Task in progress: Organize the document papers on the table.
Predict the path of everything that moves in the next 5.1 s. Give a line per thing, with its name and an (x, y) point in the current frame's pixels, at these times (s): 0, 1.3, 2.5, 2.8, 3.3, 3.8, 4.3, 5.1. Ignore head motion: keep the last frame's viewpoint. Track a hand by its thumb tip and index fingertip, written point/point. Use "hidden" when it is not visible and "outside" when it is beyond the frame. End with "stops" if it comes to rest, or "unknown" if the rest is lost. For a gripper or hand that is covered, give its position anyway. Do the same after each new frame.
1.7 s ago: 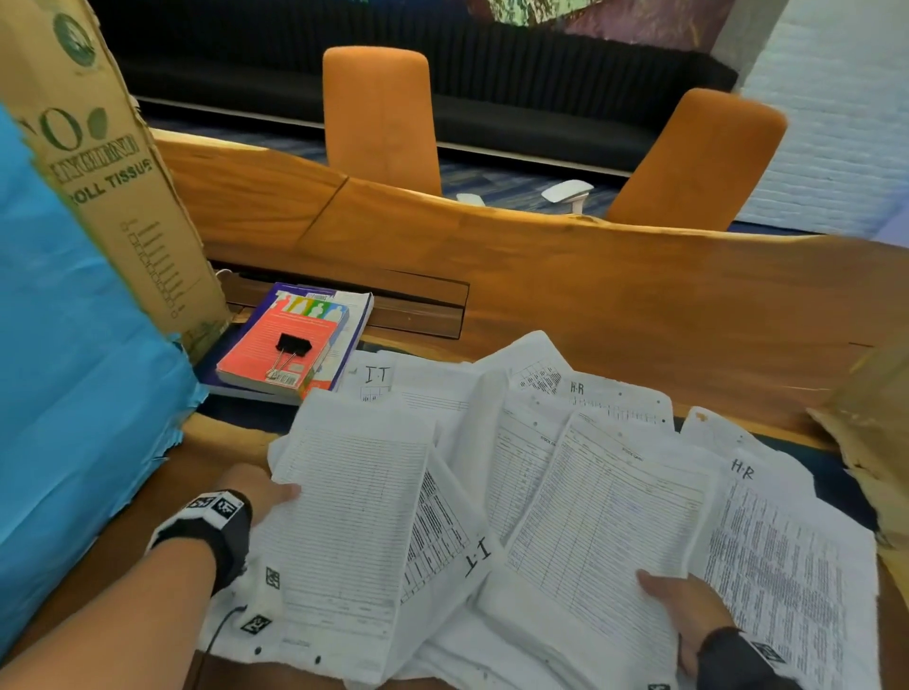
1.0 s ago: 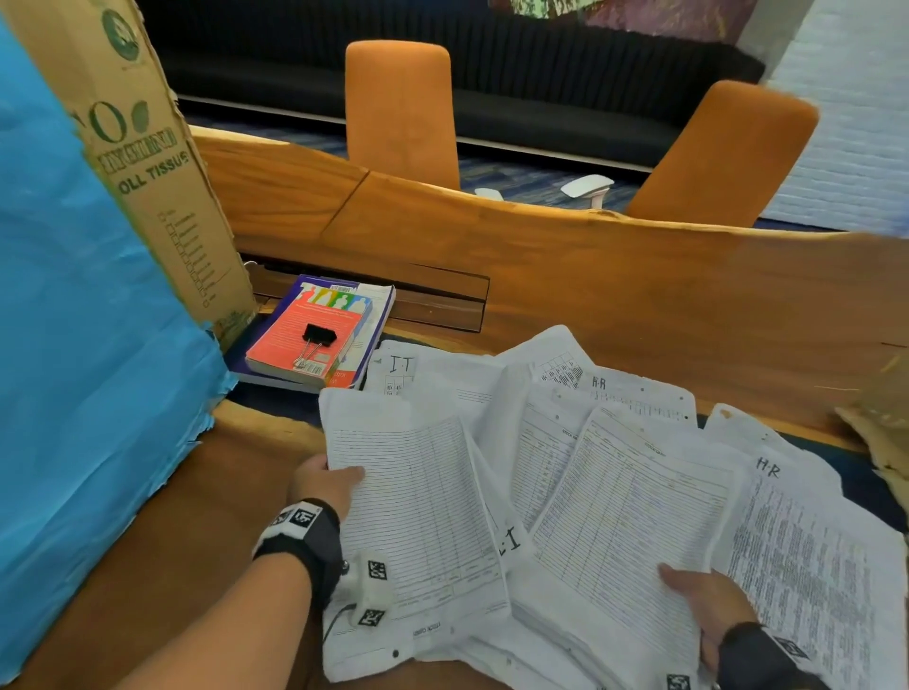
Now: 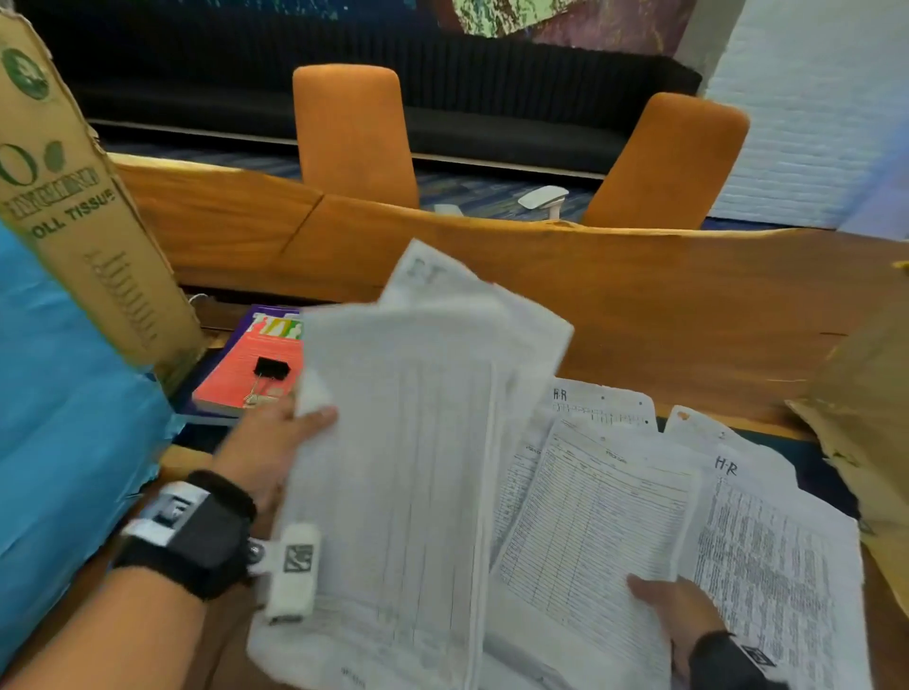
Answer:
stack of printed papers: (398, 477) (379, 534) (499, 472) (521, 384) (514, 435) (461, 536) (497, 442) (502, 468)
bundle of printed table forms: (596, 548) (579, 556) hidden hidden hidden hidden hidden hidden
left hand: (341, 414)/(344, 411) (342, 472)/(354, 459) (432, 466)/(434, 445) (457, 432)/(448, 380) (441, 432)/(422, 401) (382, 537)/(381, 528) (395, 438)/(391, 395) (382, 468)/(341, 461)
right hand: (624, 587)/(626, 587) (622, 580)/(627, 567) (572, 435)/(566, 444) (556, 423)/(565, 385) (573, 401)/(581, 389) (588, 539)/(580, 531) (617, 462)/(617, 414) (588, 485)/(585, 480)

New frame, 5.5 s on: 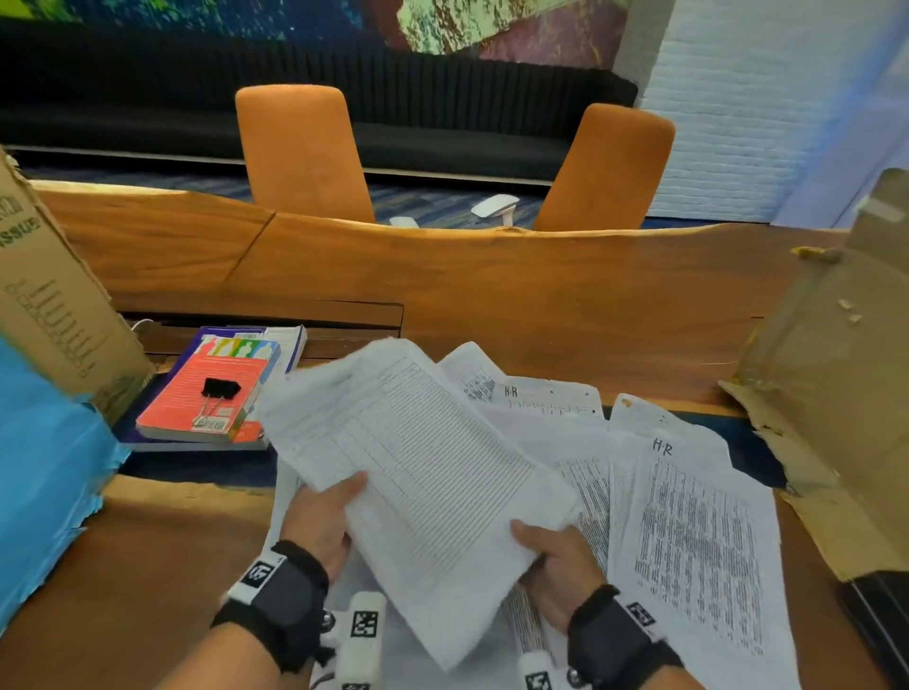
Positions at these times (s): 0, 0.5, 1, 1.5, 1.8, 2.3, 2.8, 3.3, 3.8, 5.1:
stack of printed papers: (419, 484) (433, 387) (437, 428) (423, 481) (368, 511) (382, 557) (379, 553) (378, 554) (383, 569) (346, 495)
printed sheets marked HR: (703, 555) (703, 555) (703, 555) (703, 555) (703, 555) (643, 562) (639, 570) (630, 590) (635, 621) (414, 493)
left hand: (364, 478)/(360, 455) (380, 413)/(377, 373) (378, 404)/(376, 362) (365, 462)/(367, 452) (319, 510)/(320, 504) (335, 575)/(332, 562) (336, 576)/(328, 565) (333, 577)/(326, 564) (331, 574)/(329, 564) (341, 465)/(365, 472)
right hand: (510, 532)/(506, 508) (491, 429)/(493, 394) (514, 433)/(511, 365) (499, 495)/(493, 457) (560, 590)/(573, 509) (593, 498)/(598, 450) (638, 500)/(636, 498) (615, 529)/(634, 480) (638, 546)/(642, 508) (442, 389)/(448, 391)

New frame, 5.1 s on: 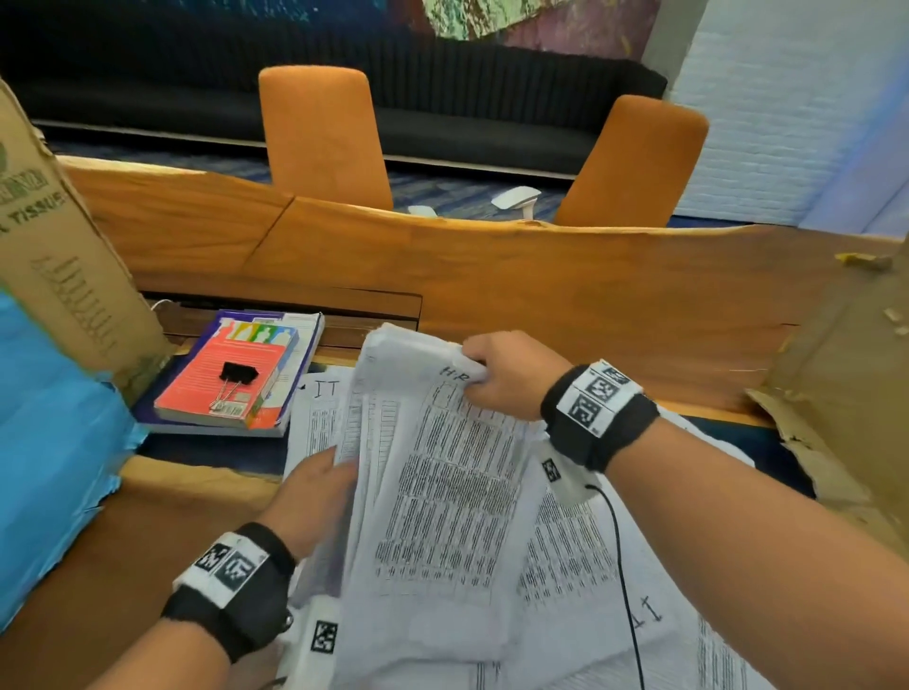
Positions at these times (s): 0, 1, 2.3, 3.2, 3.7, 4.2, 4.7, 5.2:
stack of printed papers: (366, 491) (372, 529) (378, 550) (372, 551) (376, 556) (379, 561) (355, 419) (434, 449)
printed sheets marked HR: (447, 498) (379, 527) (383, 551) (381, 553) (381, 558) (383, 563) (362, 423) hidden
printed sheets marked I-T: (582, 569) (518, 544) (606, 591) (596, 628) (583, 632) (574, 648) (538, 584) (491, 498)
left hand: (362, 460)/(386, 468) (326, 570)/(314, 550) (320, 563)/(316, 553) (322, 559)/(312, 547) (322, 561)/(316, 552) (321, 560)/(319, 551) (314, 429)/(306, 410) (429, 453)/(413, 423)
right hand: (469, 387)/(475, 389) (504, 498)/(494, 452) (619, 507)/(620, 452) (592, 520)/(581, 511) (560, 516)/(543, 499) (546, 540)/(543, 499) (509, 466)/(505, 459) (487, 366)/(491, 356)

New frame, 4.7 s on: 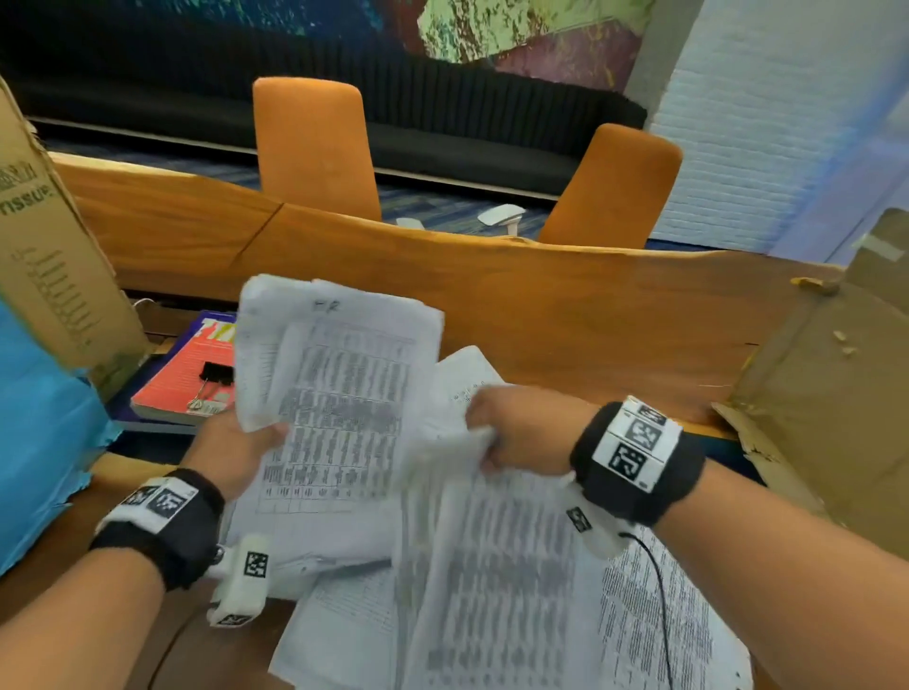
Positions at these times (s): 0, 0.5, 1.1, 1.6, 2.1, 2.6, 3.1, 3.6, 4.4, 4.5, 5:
stack of printed papers: (334, 420) (410, 446) (429, 454) (444, 386) (461, 380) (407, 409) (409, 460) (391, 475) (411, 446) (418, 483) (391, 545)
printed sheets marked I-T: (504, 576) (458, 491) (432, 459) (446, 393) (461, 383) (410, 414) (413, 463) (391, 477) (411, 446) (418, 483) (391, 545)
sheets with dense printed table: hidden hidden hidden hidden hidden hidden hidden hidden (673, 560) (673, 560) (631, 590)
left hand: (292, 427)/(286, 409) (404, 448)/(390, 422) (379, 465)/(380, 446) (397, 361)/(391, 334) (369, 436)/(339, 440) (307, 422)/(308, 400) (327, 464)/(318, 431) (308, 480)/(312, 453) (368, 451)/(372, 456) (368, 496)/(370, 487) (348, 559)/(340, 557)
right hand: (481, 465)/(478, 458) (463, 368)/(467, 359) (486, 403)/(493, 390) (515, 388)/(511, 369) (491, 407)/(496, 395) (533, 439)/(538, 420) (517, 437)/(531, 414) (439, 469)/(427, 397) (465, 430)/(468, 437) (461, 467)/(463, 473) (631, 538)/(656, 488)

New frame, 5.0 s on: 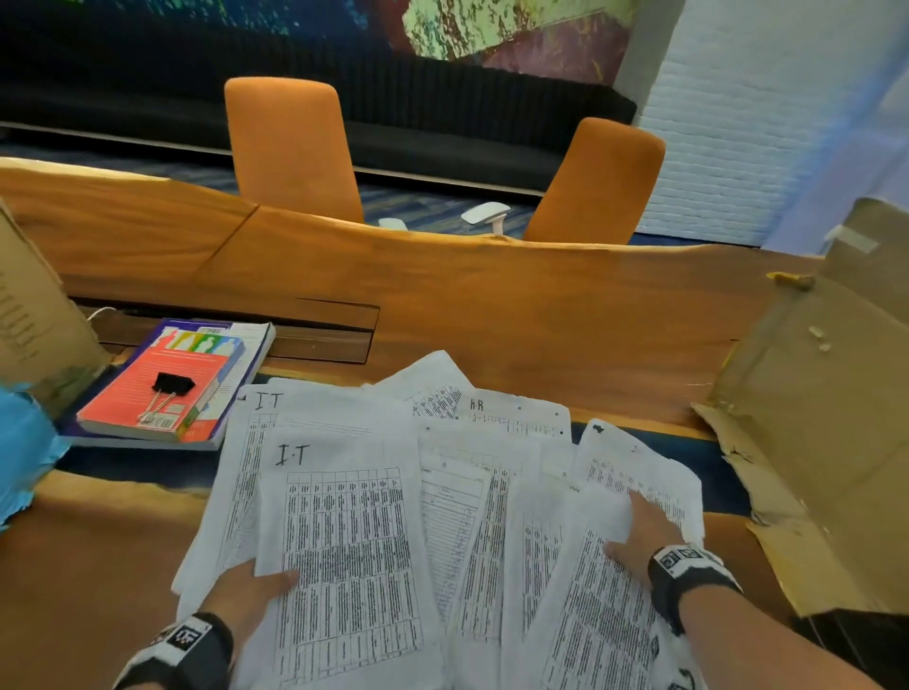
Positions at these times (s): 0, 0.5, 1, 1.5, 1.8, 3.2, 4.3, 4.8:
stack of printed papers: (348, 562) (349, 561) (300, 555) (260, 564) (255, 568) (273, 437) (294, 578) (286, 564)
printed sheets marked I-T: (348, 562) (349, 561) (300, 555) (260, 564) (255, 568) (273, 437) hidden hidden
sheets with dense printed table: (596, 605) (577, 598) (561, 593) (391, 584) (399, 590) (362, 549) (274, 582) (274, 565)
left hand: (300, 578)/(293, 576) (293, 560)/(288, 568) (233, 586)/(244, 557) (200, 610)/(208, 588) (195, 607)/(205, 587) (231, 435)/(240, 425) (215, 591)/(229, 582) (225, 619)/(224, 597)
right hand: (602, 547)/(630, 494) (556, 523)/(556, 484) (560, 494)/(544, 470) (413, 510)/(426, 470) (417, 515)/(436, 470) (410, 444)/(417, 382) (428, 462)/(441, 438) (429, 524)/(432, 516)

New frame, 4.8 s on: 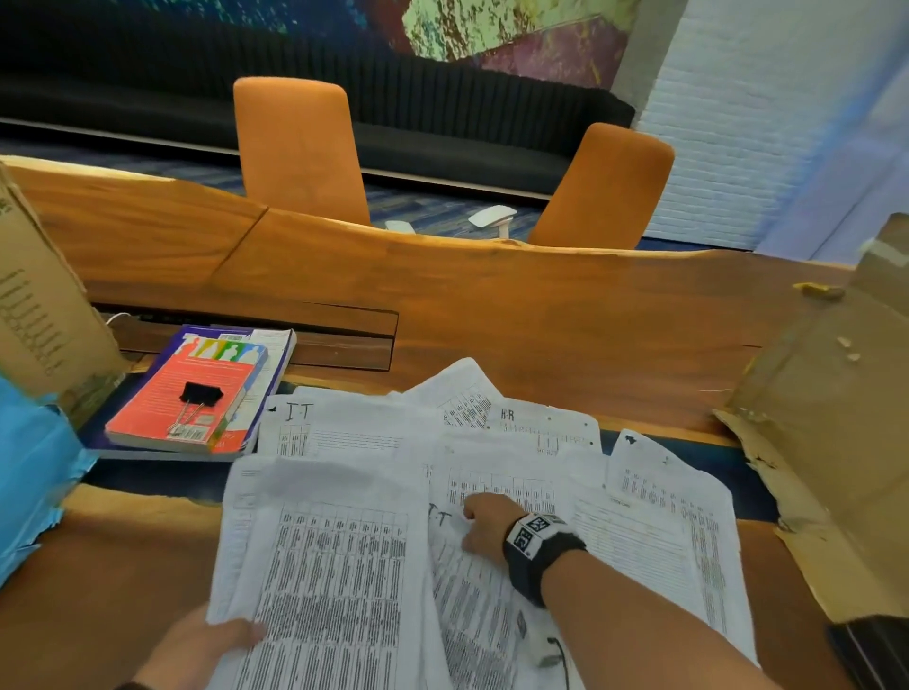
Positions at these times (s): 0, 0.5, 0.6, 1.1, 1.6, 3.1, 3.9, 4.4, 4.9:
stack of printed papers: (330, 580) (322, 579) (317, 578) (314, 582) (306, 573) (355, 499) (404, 606) (398, 578) (427, 457)
sheets with dense printed table: (335, 586) (326, 582) (322, 582) (319, 587) (309, 578) hidden hidden hidden hidden
printed sheets marked IT: (490, 598) (505, 565) (502, 573) (494, 569) (498, 567) (468, 536) (415, 607) (399, 584) (430, 463)
left hand: (273, 639)/(270, 616) (260, 647)/(259, 622) (259, 643)/(260, 614) (254, 646)/(257, 621) (244, 640)/(247, 610) (328, 503)/(339, 494) (331, 605)/(330, 594) (353, 574)/(354, 551) (393, 457)/(370, 407)
right hand: (468, 537)/(471, 529) (488, 497)/(496, 456) (491, 494)/(494, 474) (484, 478)/(479, 467) (484, 497)/(480, 468) (456, 410)/(457, 403) (482, 531)/(499, 529) (458, 530)/(458, 521) (485, 440)/(507, 417)

